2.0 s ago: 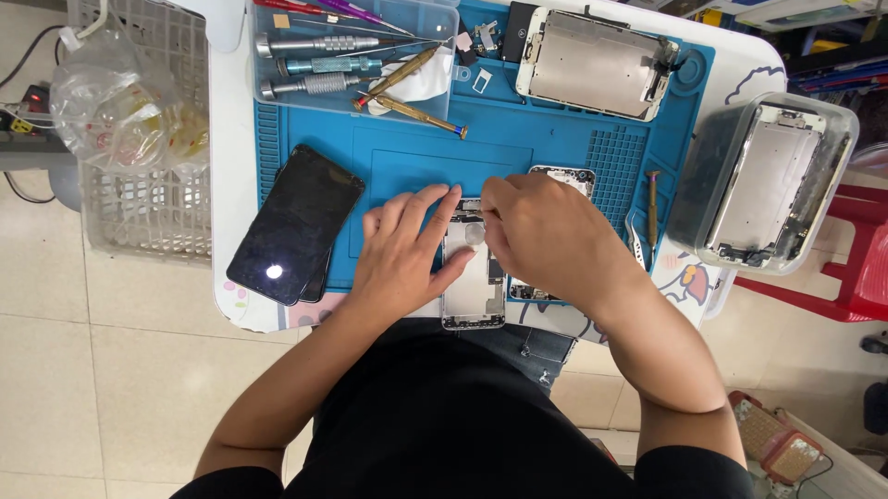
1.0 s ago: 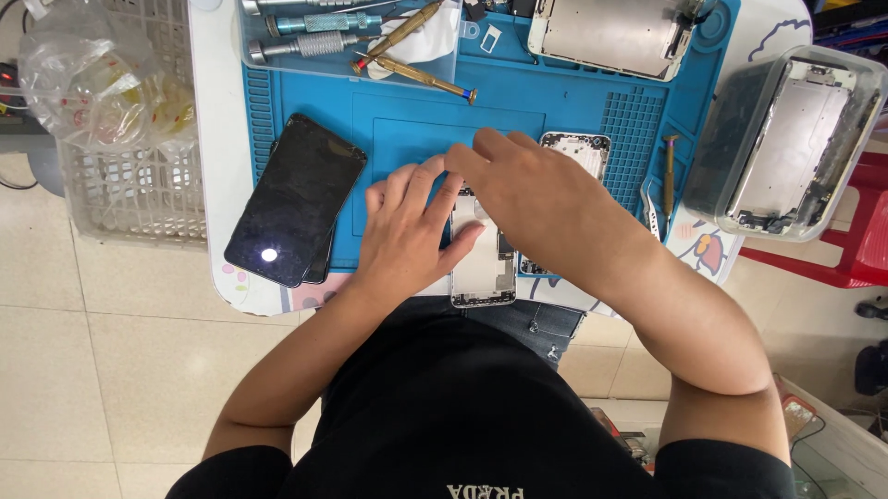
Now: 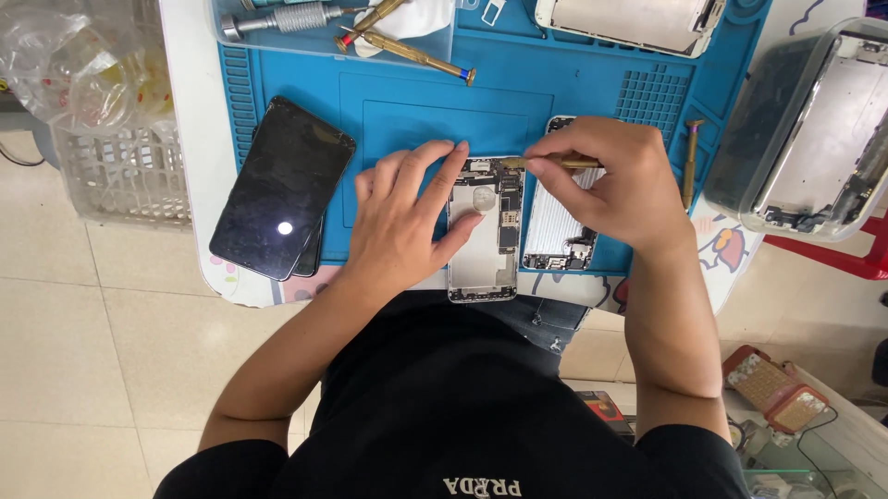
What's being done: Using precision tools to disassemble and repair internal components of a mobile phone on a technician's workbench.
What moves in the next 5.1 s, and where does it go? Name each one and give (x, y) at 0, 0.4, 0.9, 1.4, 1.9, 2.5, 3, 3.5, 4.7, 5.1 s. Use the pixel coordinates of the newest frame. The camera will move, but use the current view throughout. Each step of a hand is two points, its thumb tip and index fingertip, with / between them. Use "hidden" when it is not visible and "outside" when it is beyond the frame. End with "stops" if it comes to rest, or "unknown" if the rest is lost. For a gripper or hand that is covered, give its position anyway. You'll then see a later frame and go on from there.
left hand: (477, 219)/(461, 149) (477, 217)/(461, 149) (468, 203)/(472, 173) (468, 201)/(472, 173) (468, 202)/(472, 174) (466, 200)/(470, 172) (466, 201)/(470, 174) (467, 202)/(471, 174) (466, 209)/(466, 188) (465, 212)/(470, 189)
right hand: (532, 164)/(537, 153) (529, 165)/(537, 155) (528, 164)/(535, 157) (528, 166)/(535, 158) (539, 161)/(544, 144) (527, 156)/(530, 149) (513, 164)/(526, 149) (513, 164)/(522, 151) (483, 182)/(478, 161) (501, 193)/(470, 169)

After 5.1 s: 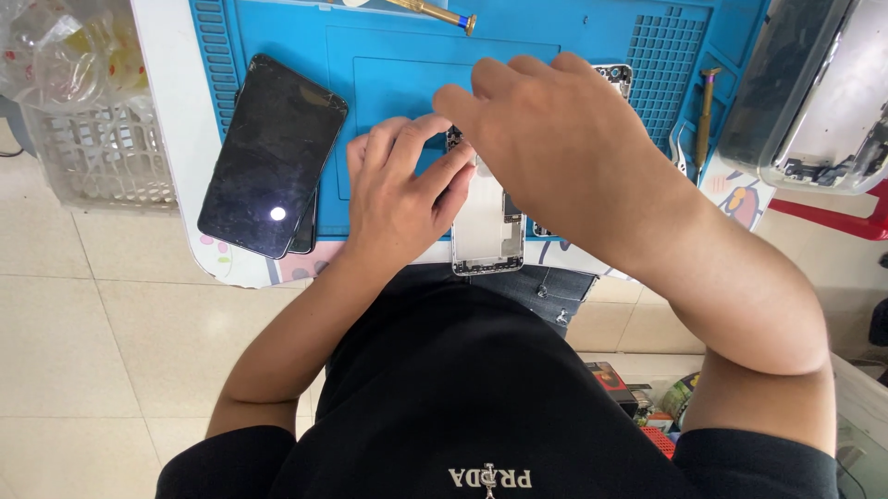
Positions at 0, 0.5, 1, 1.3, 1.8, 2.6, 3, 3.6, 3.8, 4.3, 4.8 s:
gold precision screwdriver: hidden hidden hidden (564, 105) (572, 103) (541, 99) (512, 123) (513, 122) (513, 125) (508, 136) (487, 144)
open phone chassis with logic board: (487, 201) (488, 202) (487, 199) (486, 194) (485, 185) (479, 182) (477, 182) (476, 183) (477, 183) (475, 182) (474, 190)
left hand: (467, 172)/(471, 145) (468, 173)/(472, 147) (466, 171)/(471, 145) (467, 168)/(470, 142) (468, 139)/(465, 127) (462, 189)/(457, 144) (458, 182)/(453, 140) (456, 181)/(451, 140) (455, 180)/(451, 138) (456, 181)/(451, 135) (456, 190)/(457, 165)
right hand: (506, 144)/(472, 116) (474, 134)/(508, 104) (484, 137)/(511, 112) (522, 109)/(536, 99) (560, 99)/(565, 95) (526, 97)/(521, 103) (484, 123)/(499, 113) (482, 127)/(498, 114) (484, 128)/(499, 118) (472, 135)/(489, 130) (463, 147)/(469, 139)

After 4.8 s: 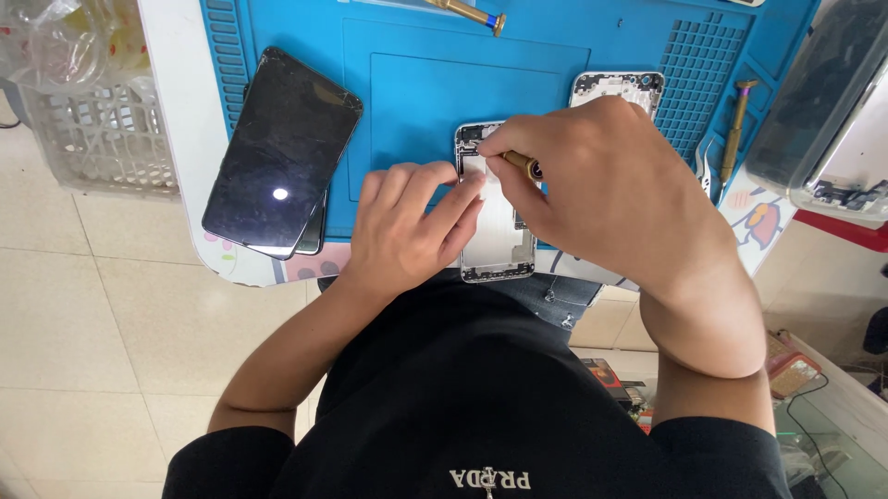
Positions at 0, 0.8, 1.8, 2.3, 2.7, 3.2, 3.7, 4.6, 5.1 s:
gold precision screwdriver: (518, 161) (497, 147) hidden hidden (539, 127) (575, 103) (572, 108) (570, 103) (552, 112)
left hand: (476, 200)/(479, 176) (473, 207)/(478, 175) (474, 207)/(469, 176) (475, 205)/(475, 170) (474, 202)/(473, 166) (482, 153)/(477, 140) (485, 146)/(474, 143) (472, 199)/(460, 146) (470, 192)/(465, 144)
right hand: (492, 163)/(499, 154) (495, 165)/(479, 104) (469, 177)/(492, 125) (485, 160)/(484, 126) (516, 139)/(536, 127) (568, 110)/(566, 90) (557, 112)/(559, 93) (552, 117)/(545, 110) (530, 116)/(529, 107)

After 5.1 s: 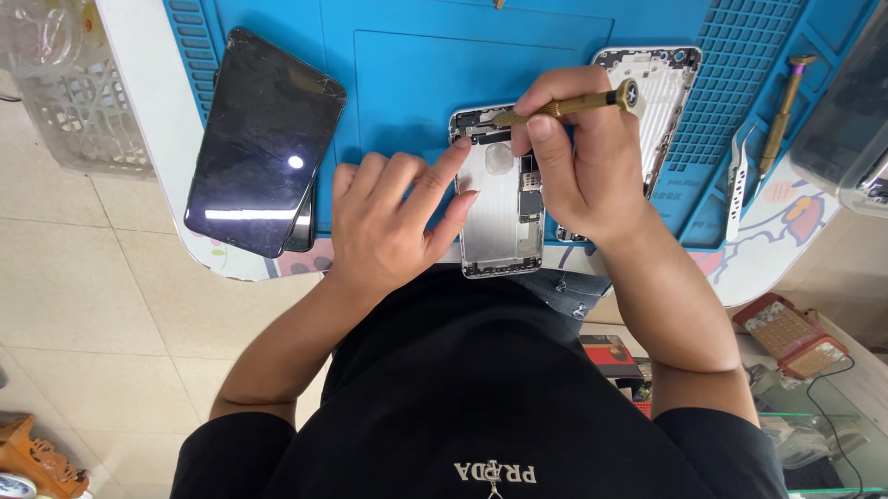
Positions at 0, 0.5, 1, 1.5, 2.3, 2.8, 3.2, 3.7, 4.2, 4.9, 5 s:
gold precision screwdriver: (561, 108) (598, 100) (588, 112) (713, 84) (812, 75) (802, 81) (788, 87) (550, 130) (546, 125) (591, 109) (596, 108)
left hand: (471, 192)/(465, 142) (483, 175)/(470, 146) (487, 165)/(482, 152) (473, 104)/(458, 92) outside/(569, 8) outside (536, 52)/(582, 5) (454, 165)/(455, 131) (458, 155)/(461, 131) (487, 150)/(477, 118) (489, 149)/(483, 120)
right hand: (536, 113)/(535, 102) (580, 114)/(568, 110) (566, 133)/(559, 122) (707, 88)/(686, 68) (814, 78)/(778, 73) (800, 85)/(765, 79) (782, 84)/(745, 80) (505, 141)/(529, 122) (504, 133)/(524, 118) (568, 116)/(561, 104) (573, 114)/(560, 103)

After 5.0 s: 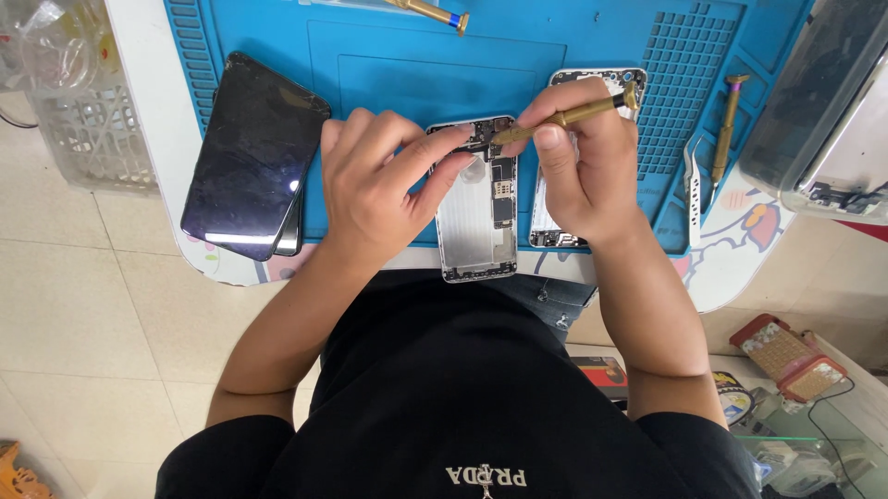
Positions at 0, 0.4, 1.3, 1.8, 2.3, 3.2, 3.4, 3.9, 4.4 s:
gold precision screwdriver: (565, 118) (563, 113) (761, 77) (766, 75) (749, 74) (739, 76) stops
left hand: (471, 158)/(463, 131) (468, 153)/(464, 149) (533, 15)/(529, 12) (513, 18)/outside (495, 54)/(521, 28) (499, 64)/(504, 47) (459, 136)/(441, 137) (443, 143)/(432, 142) (494, 84)/(488, 81)
right hand: (544, 123)/(533, 114) (545, 123)/(537, 118) (762, 74)/(721, 72) (765, 75)/(723, 70) (746, 75)/(704, 71) (733, 78)/(699, 73) (731, 82)/(696, 80) stops

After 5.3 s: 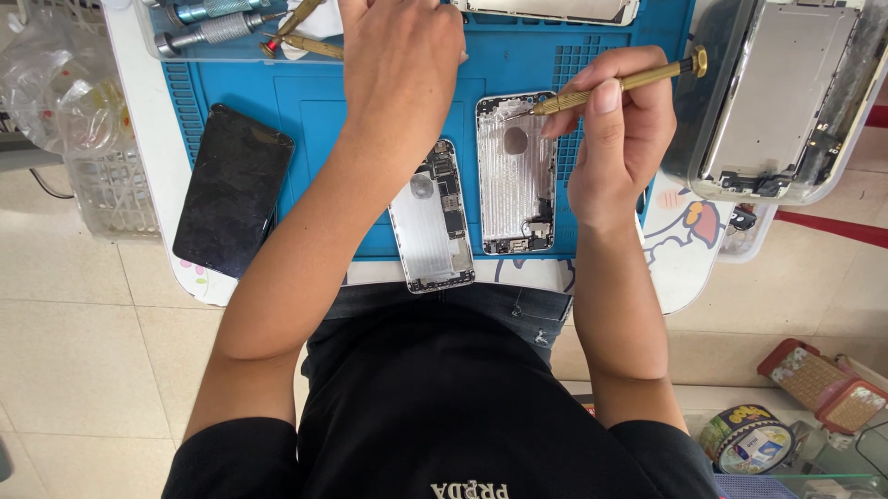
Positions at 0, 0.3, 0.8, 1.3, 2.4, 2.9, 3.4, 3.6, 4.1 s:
gold precision screwdriver: (613, 86) (612, 85) (619, 85) (545, 110) (508, 111) (599, 211) stops
left hand: (445, 34)/(442, 49) (447, 38)/(448, 51) (442, 55)/(445, 44) (371, 164)/(377, 148) (393, 177)/(381, 130) (415, 184)/(399, 132) (414, 185)/(396, 124) (414, 186)/(396, 128) (415, 186)/(399, 130)
right hand: (609, 83)/(587, 89) (607, 83)/(585, 86) (614, 85)/(591, 88) (522, 110)/(521, 104) (495, 117)/(502, 109) (600, 230)/(590, 213) (603, 225)/(599, 204) (622, 204)/(628, 174) (613, 192)/(630, 161)

